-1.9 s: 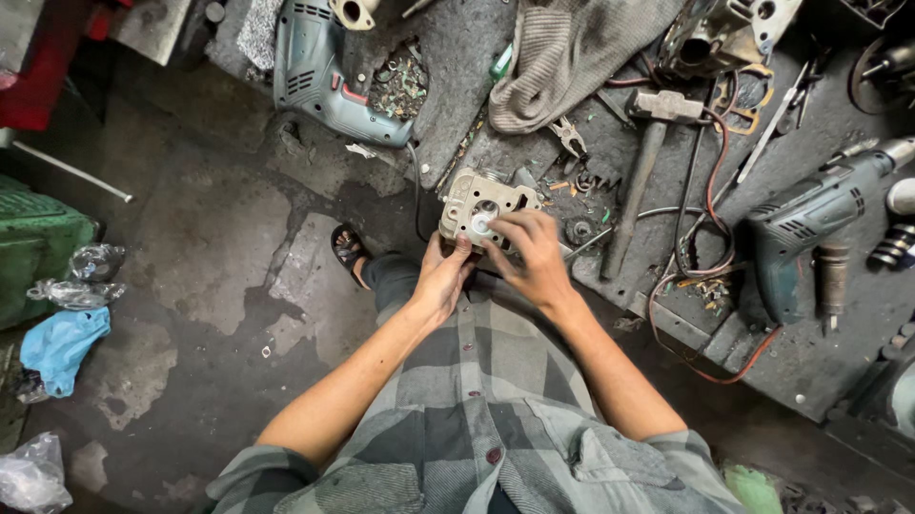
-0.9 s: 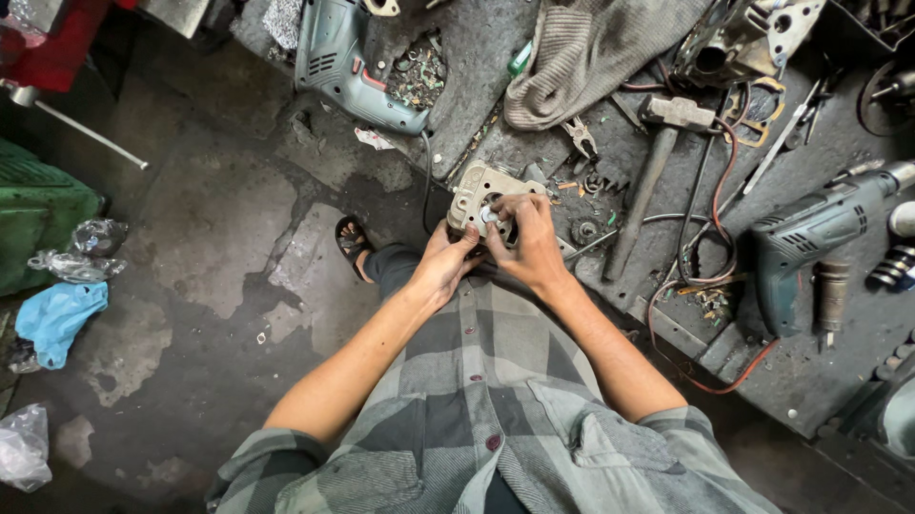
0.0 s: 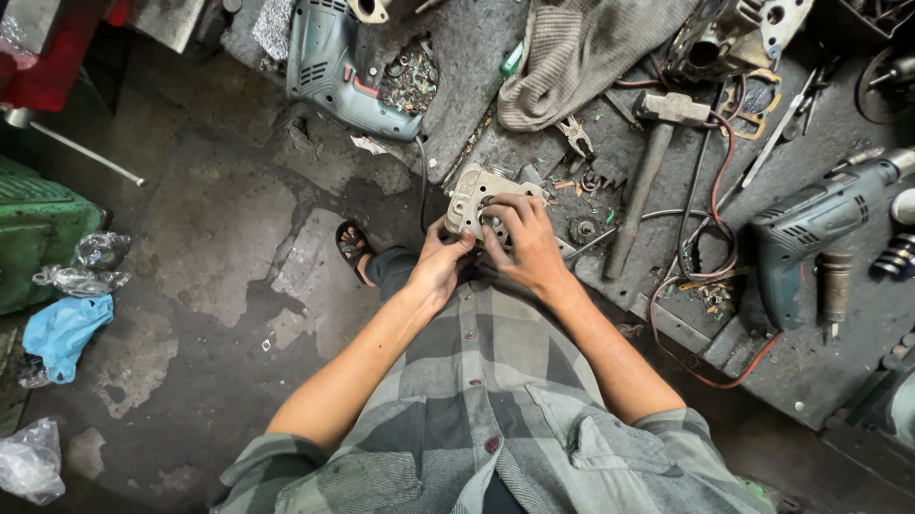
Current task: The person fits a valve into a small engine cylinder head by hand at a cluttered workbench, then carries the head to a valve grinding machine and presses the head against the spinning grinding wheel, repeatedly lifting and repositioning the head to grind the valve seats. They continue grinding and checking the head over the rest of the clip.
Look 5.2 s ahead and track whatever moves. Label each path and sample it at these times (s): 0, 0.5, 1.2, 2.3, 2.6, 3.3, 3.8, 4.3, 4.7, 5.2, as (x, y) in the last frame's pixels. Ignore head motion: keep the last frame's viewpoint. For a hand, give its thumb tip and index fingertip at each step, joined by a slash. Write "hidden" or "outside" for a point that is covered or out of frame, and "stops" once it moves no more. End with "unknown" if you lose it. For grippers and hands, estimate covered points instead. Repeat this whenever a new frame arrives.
small aluminium cylinder head: (488, 206) (497, 209) (495, 214) (488, 201) (500, 204) (509, 157) stops
thin steel engine valve: (490, 221) (498, 216) (508, 208) hidden hidden (614, 205) (629, 111) (275, 132) (445, 181) (544, 210)
grey speckled rag: (273, 26) (273, 26) (273, 26) (273, 26) (273, 26) outside outside (284, 404) (339, 331) outside
left hand: (470, 230)/(456, 215) (472, 223)/(458, 211) (469, 224)/(466, 215) (471, 219)/(457, 206) (480, 217)/(465, 207) outside outside (331, 112)/(271, 119) (345, 82)/(312, 108) outside

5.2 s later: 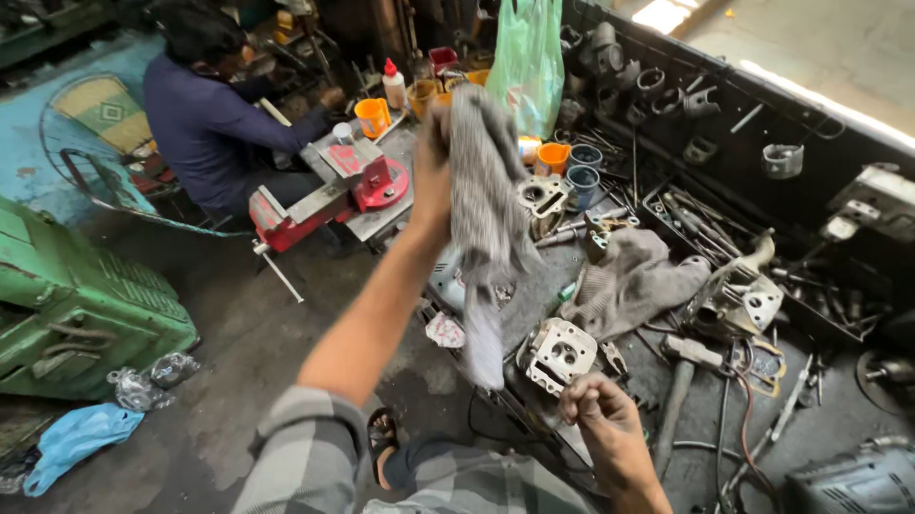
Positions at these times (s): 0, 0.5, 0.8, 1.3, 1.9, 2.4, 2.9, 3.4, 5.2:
small aluminium cylinder head: (558, 356) (558, 356) (558, 356) (560, 383) (555, 407) (552, 410) (548, 414) (549, 418) (555, 423)
thin steel engine valve: (583, 395) (592, 378) (624, 394) (598, 409) (571, 425) (571, 411) hidden hidden hidden
grey speckled rag: (483, 214) (455, 227) (449, 235) stops
left hand: (470, 128)/(474, 117) (494, 149)/(476, 139) (531, 379)/(523, 318) (534, 423)/(544, 350) (538, 421)/(512, 400) (529, 422)/(521, 421) (522, 429)/(518, 423) (524, 436)/(518, 430) (529, 433)/(518, 416)
right hand: (583, 395)/(572, 393) (613, 399)/(620, 360) (626, 386)/(634, 352) (588, 372)/(598, 375) (581, 402)/(591, 410) (569, 414)/(581, 413) (564, 418)/(571, 409) (550, 427)/(556, 417) outside

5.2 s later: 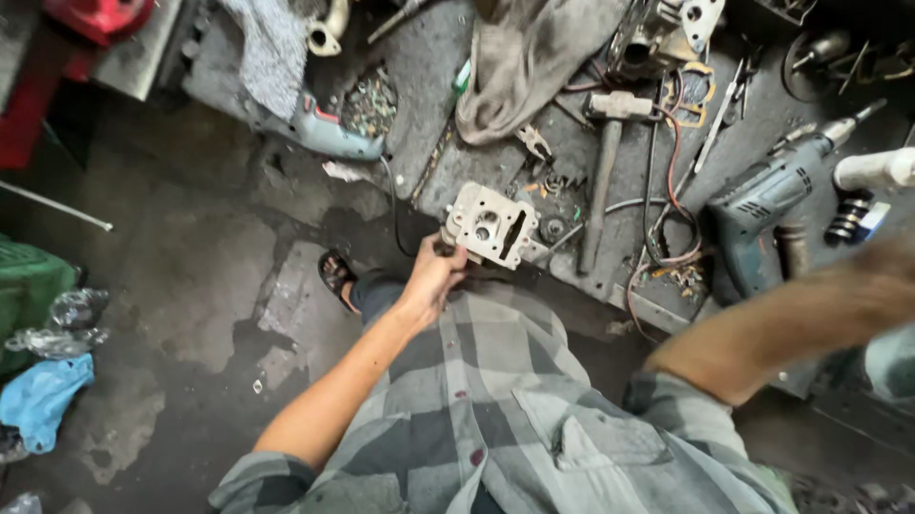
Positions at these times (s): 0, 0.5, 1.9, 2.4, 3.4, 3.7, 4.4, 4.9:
small aluminium cylinder head: (489, 226) (492, 226) (491, 227) (473, 215) stops
thin steel engine valve: hidden (531, 225) (543, 194) (468, 178) (423, 205) (411, 201) (427, 197) (448, 209)
left hand: (466, 249)/(451, 234) (484, 246)/(475, 214) (460, 220)/(469, 189) (434, 184)/(432, 168) outside outside outside outside
right hand: (887, 171)/outside (540, 235)/(533, 215) (557, 208)/(561, 205) (490, 201)/(487, 188) (431, 227)/(434, 197) (418, 228)/(432, 191) (446, 197)/(449, 185) (484, 232)/(487, 221)

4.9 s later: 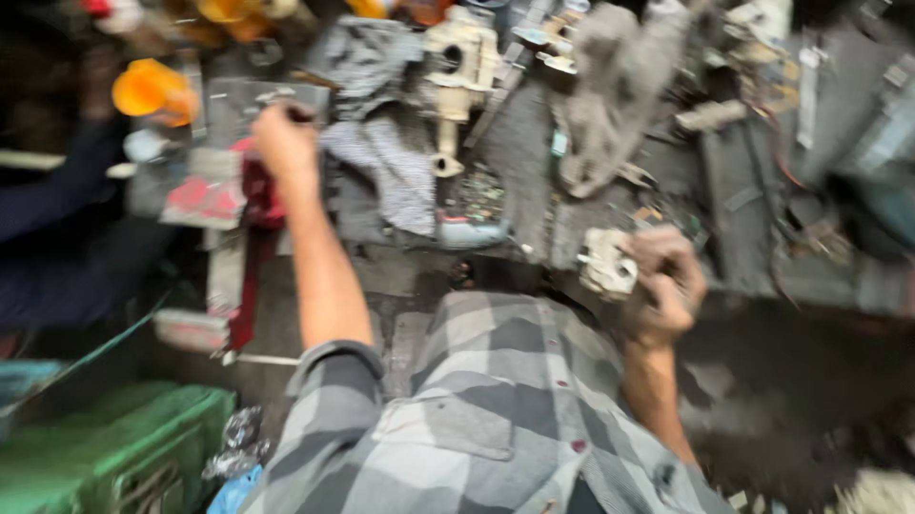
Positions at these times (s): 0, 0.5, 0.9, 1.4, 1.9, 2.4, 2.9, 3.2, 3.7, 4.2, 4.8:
thin steel engine valve: (605, 270) (620, 272) hidden hidden hidden (563, 273) (561, 280) (580, 280) (626, 298) (676, 318) (680, 413)
left hand: (307, 120)/(304, 110) (297, 96)/(271, 82) (296, 113)/(262, 87) (279, 102)/(251, 88) (389, 197)/(375, 185) (390, 233)/(390, 212) (349, 198)/(334, 184) (206, 111)/(184, 95) (223, 108)/(184, 111) (309, 153)/(295, 135) (617, 314)/(643, 250)
right hand: (646, 280)/(647, 270) (654, 302)/(650, 281) (645, 308)/(633, 284) (643, 300)/(636, 277) (635, 291)/(630, 274) (584, 288)/(575, 275) (583, 297)/(573, 266) (597, 308)/(580, 276) (640, 317)/(644, 305) (683, 337)/(687, 310) (665, 415)/(670, 384)

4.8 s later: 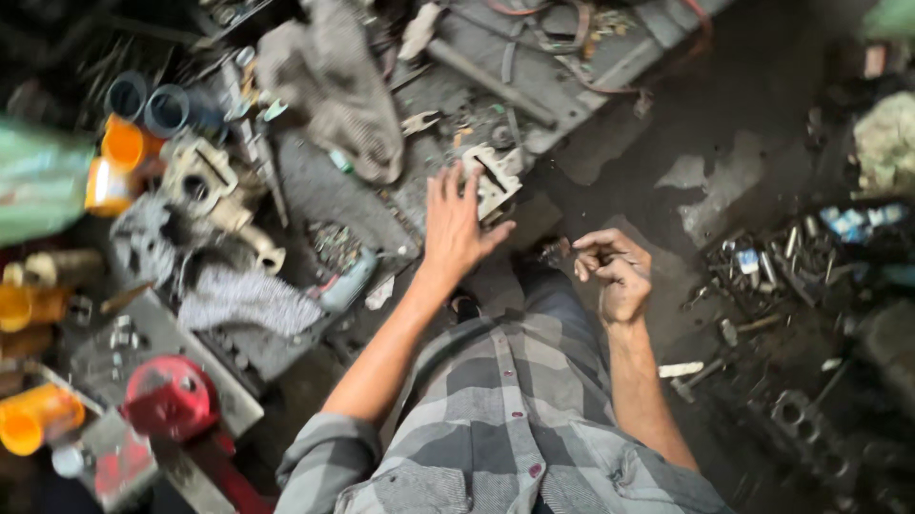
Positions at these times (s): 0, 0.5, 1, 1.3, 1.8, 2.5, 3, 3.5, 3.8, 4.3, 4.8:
small aluminium cylinder head: (488, 181) (471, 148) (780, 183) outside outside outside outside outside outside outside outside
thin steel engine valve: (612, 257) (749, 284) (858, 312) (901, 365) hidden hidden hidden hidden hidden hidden hidden
left hand: (510, 230)/(474, 170) (489, 182)/(453, 142) (793, 135)/(832, 163) outside outside outside outside outside outside outside outside
right hand: (605, 269)/(585, 244) (738, 294)/(743, 270) (836, 309)/(851, 285) (878, 364)/(906, 340) (873, 453)/(894, 452) outside outside outside outside outside outside

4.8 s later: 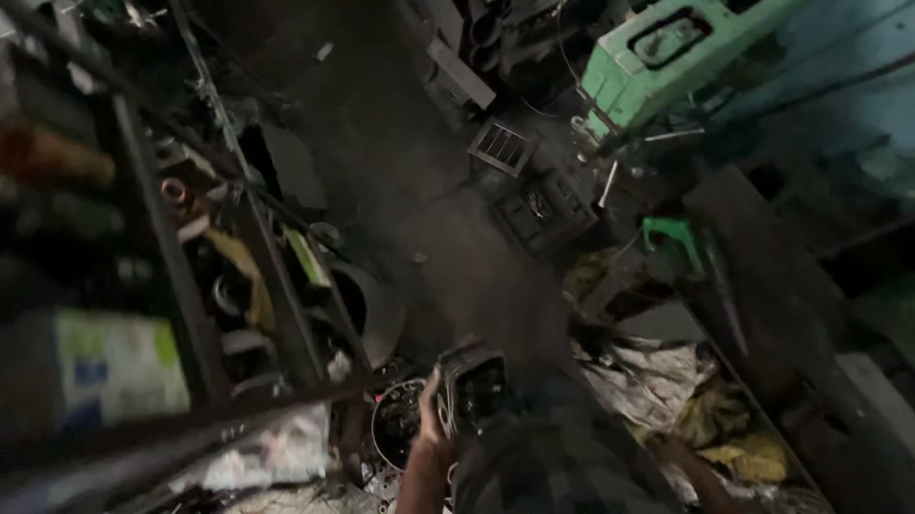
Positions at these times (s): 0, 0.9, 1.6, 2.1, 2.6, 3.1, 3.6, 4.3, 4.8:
small aluminium cylinder head: (475, 391) (548, 208) (533, 209) (549, 195) (560, 207) (567, 202) (571, 191) (575, 184) (576, 183)
left hand: (437, 368)/(464, 360) (549, 97)/(562, 87) unknown
right hand: (636, 421)/(635, 424) (551, 193)/(557, 193) (553, 186)/(536, 192) (578, 181)/(557, 170) (591, 208)/(580, 194) (585, 207)/(585, 203) stops

